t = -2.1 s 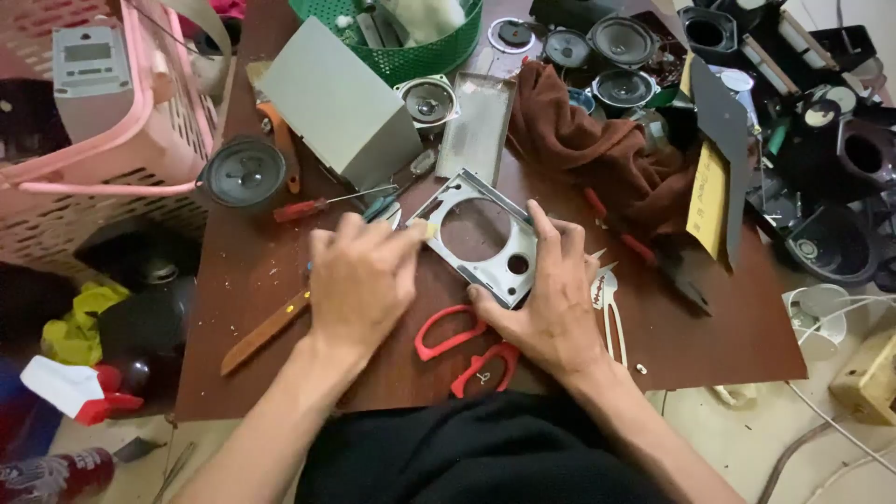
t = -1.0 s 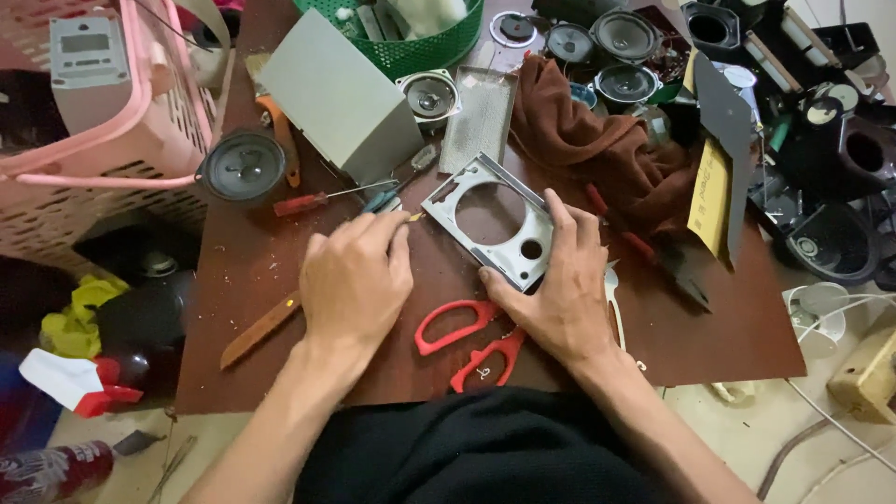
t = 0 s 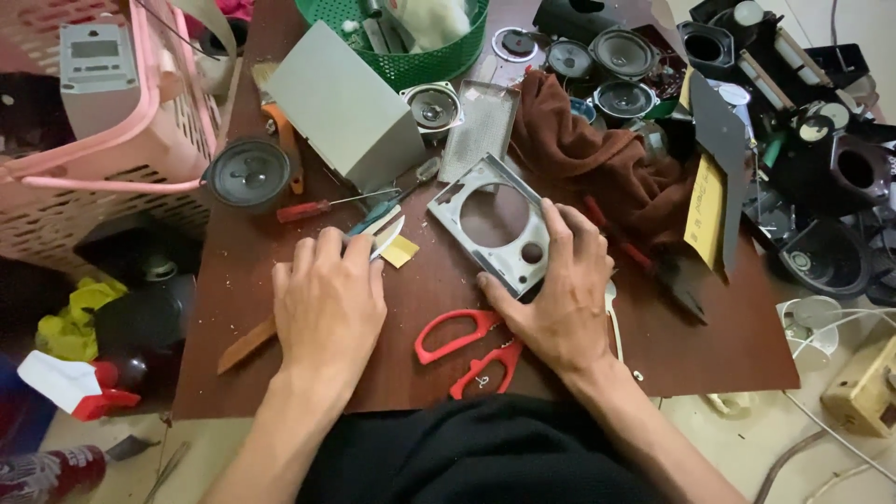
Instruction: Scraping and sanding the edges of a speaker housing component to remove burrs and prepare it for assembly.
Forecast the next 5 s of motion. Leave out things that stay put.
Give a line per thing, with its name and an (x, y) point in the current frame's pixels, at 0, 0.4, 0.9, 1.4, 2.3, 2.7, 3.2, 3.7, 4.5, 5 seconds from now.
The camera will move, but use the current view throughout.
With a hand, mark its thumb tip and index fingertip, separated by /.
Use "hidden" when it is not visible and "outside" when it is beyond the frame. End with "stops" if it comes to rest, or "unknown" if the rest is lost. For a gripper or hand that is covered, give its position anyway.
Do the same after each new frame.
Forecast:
wooden-handled knife: (273, 326) (274, 323) (337, 350) (345, 336) (355, 327) (353, 327) (357, 328) (358, 330) stops
left hand: (377, 267)/(369, 247) (379, 266)/(365, 259) (439, 255)/(431, 251) (444, 256)/(437, 251) (446, 244)/(439, 243) (453, 248)/(445, 247) (454, 250)/(447, 248) (451, 248)/(444, 249) (457, 256)/(448, 255) (459, 257)/(449, 258)

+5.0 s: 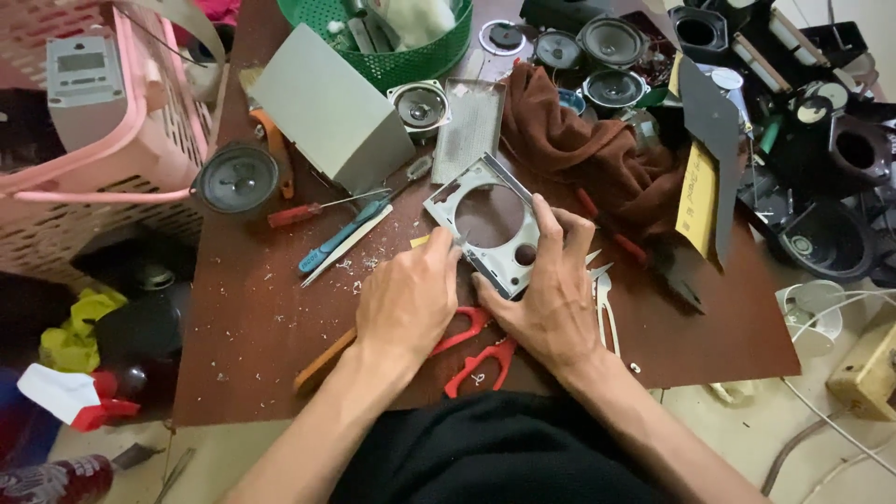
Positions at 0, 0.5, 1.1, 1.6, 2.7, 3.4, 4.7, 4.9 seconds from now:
wooden-handled knife: (350, 336) (347, 329) (344, 334) (335, 356) (346, 315) (344, 337) (352, 328) (353, 333)
left hand: (453, 253)/(443, 254) (455, 265)/(452, 261) (453, 251)/(449, 248) (452, 252)/(450, 248) (457, 269)/(460, 263) (450, 254)/(444, 246) (458, 266)/(455, 262) (456, 257)/(452, 253)

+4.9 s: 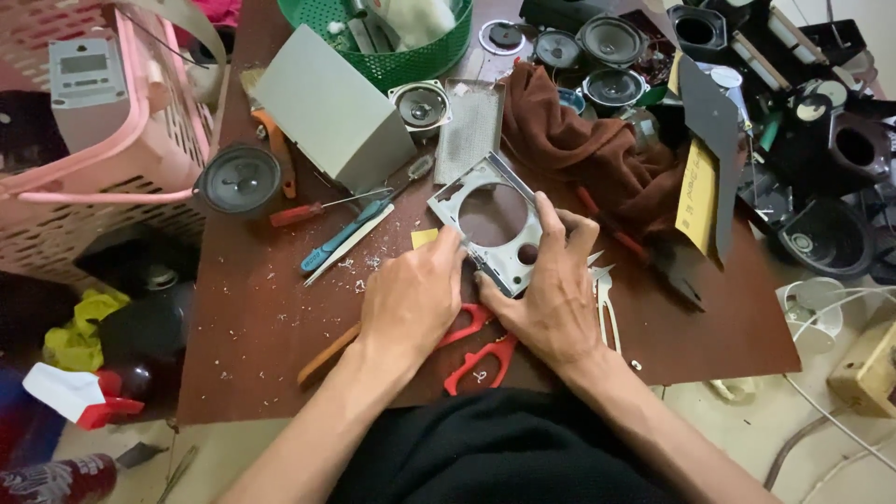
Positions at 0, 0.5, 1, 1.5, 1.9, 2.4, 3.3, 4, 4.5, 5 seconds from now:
left hand: (457, 257)/(453, 253) (464, 270)/(469, 270) (456, 263)/(455, 260) (455, 255)/(450, 249) (456, 258)/(454, 255) (457, 259)/(462, 257) (461, 261)/(459, 255) (471, 270)/(473, 266) (457, 253)/(454, 253) (474, 270)/(476, 266)

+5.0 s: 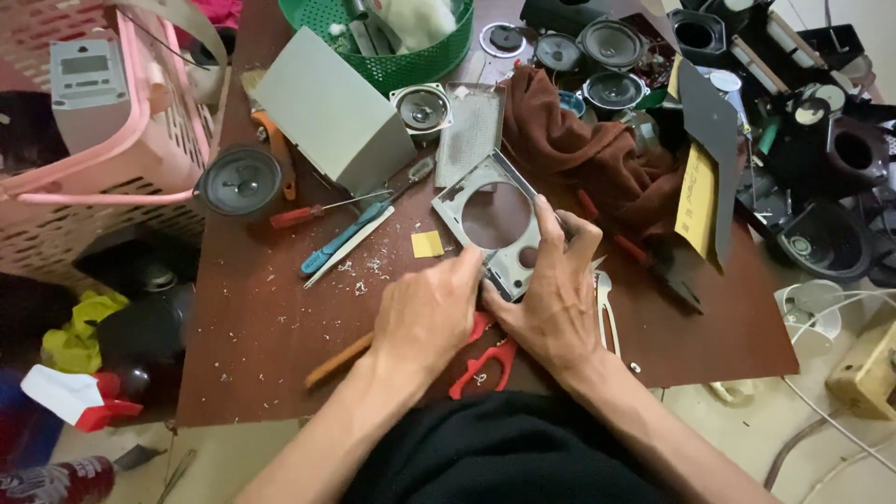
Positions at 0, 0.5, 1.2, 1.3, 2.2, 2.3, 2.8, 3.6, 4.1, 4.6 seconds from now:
wooden-handled knife: (367, 340) (357, 348) (360, 341) (353, 353) (359, 338) (356, 343) (363, 343) (365, 334) (358, 330) (357, 326)
left hand: (474, 272)/(476, 269) (459, 255)/(458, 257) (470, 275)/(471, 269) (459, 257)/(458, 253) (462, 261)/(466, 257) (463, 263)/(464, 257) (466, 264)/(472, 262) (469, 261)/(468, 264) (468, 274)/(471, 271) (462, 271)/(465, 273)

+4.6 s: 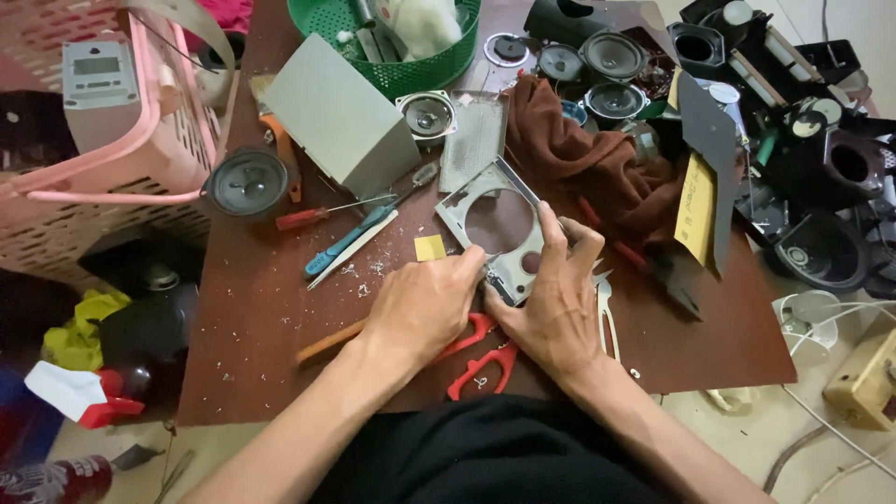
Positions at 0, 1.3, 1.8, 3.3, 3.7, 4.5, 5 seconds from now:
gray speaker faceplate with round cutout: (498, 230) (500, 228) (499, 226) (493, 222) (493, 222) (488, 224) (455, 248)
wooden-handled knife: (360, 328) (366, 331) (366, 335) (341, 322) (359, 275) (265, 289) (318, 287)
left hand: (464, 275)/(467, 277) (467, 280)/(477, 275) (466, 270)/(472, 265) (454, 303)/(456, 270) (446, 281)/(478, 293) (383, 263)/(380, 247) (407, 265)/(408, 251)
right hand: (489, 291)/(546, 199) (489, 287)/(546, 196) (489, 288)/(545, 197) (488, 298)/(490, 284) (482, 278)/(487, 289) (431, 329)/(434, 260) (457, 305)/(503, 215)

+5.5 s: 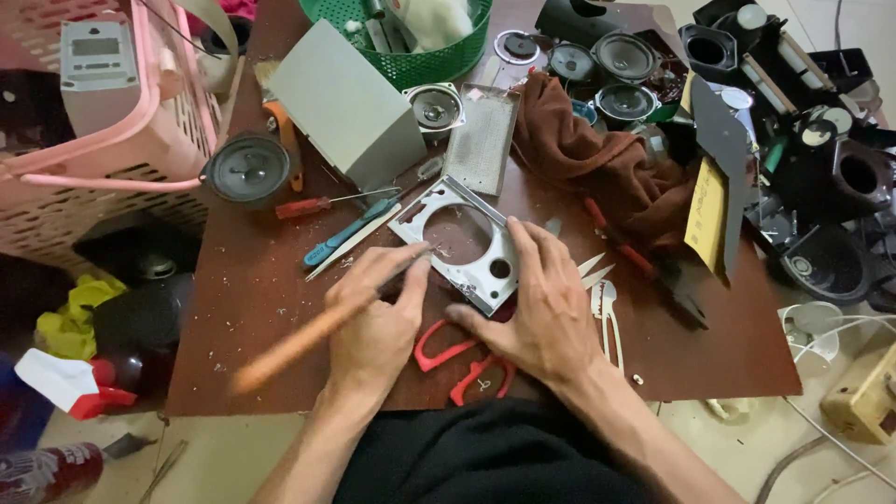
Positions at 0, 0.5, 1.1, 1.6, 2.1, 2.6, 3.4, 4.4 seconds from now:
wooden-handled knife: (350, 307) (355, 313) (377, 341) (365, 325) (361, 323) (374, 342) (391, 369) (395, 358)
left hand: (424, 265)/(426, 247) (419, 262)/(423, 234) (448, 281)/(460, 264) (440, 275)/(454, 259) (427, 263)/(439, 251) (437, 268)/(451, 259) (445, 286)/(463, 282) (447, 294)/(452, 270)
right hand: (447, 311)/(519, 214) (469, 295)/(526, 218) (464, 294)/(522, 219) (464, 298)/(520, 219) (466, 296)/(523, 218) (466, 292)/(521, 220) stops

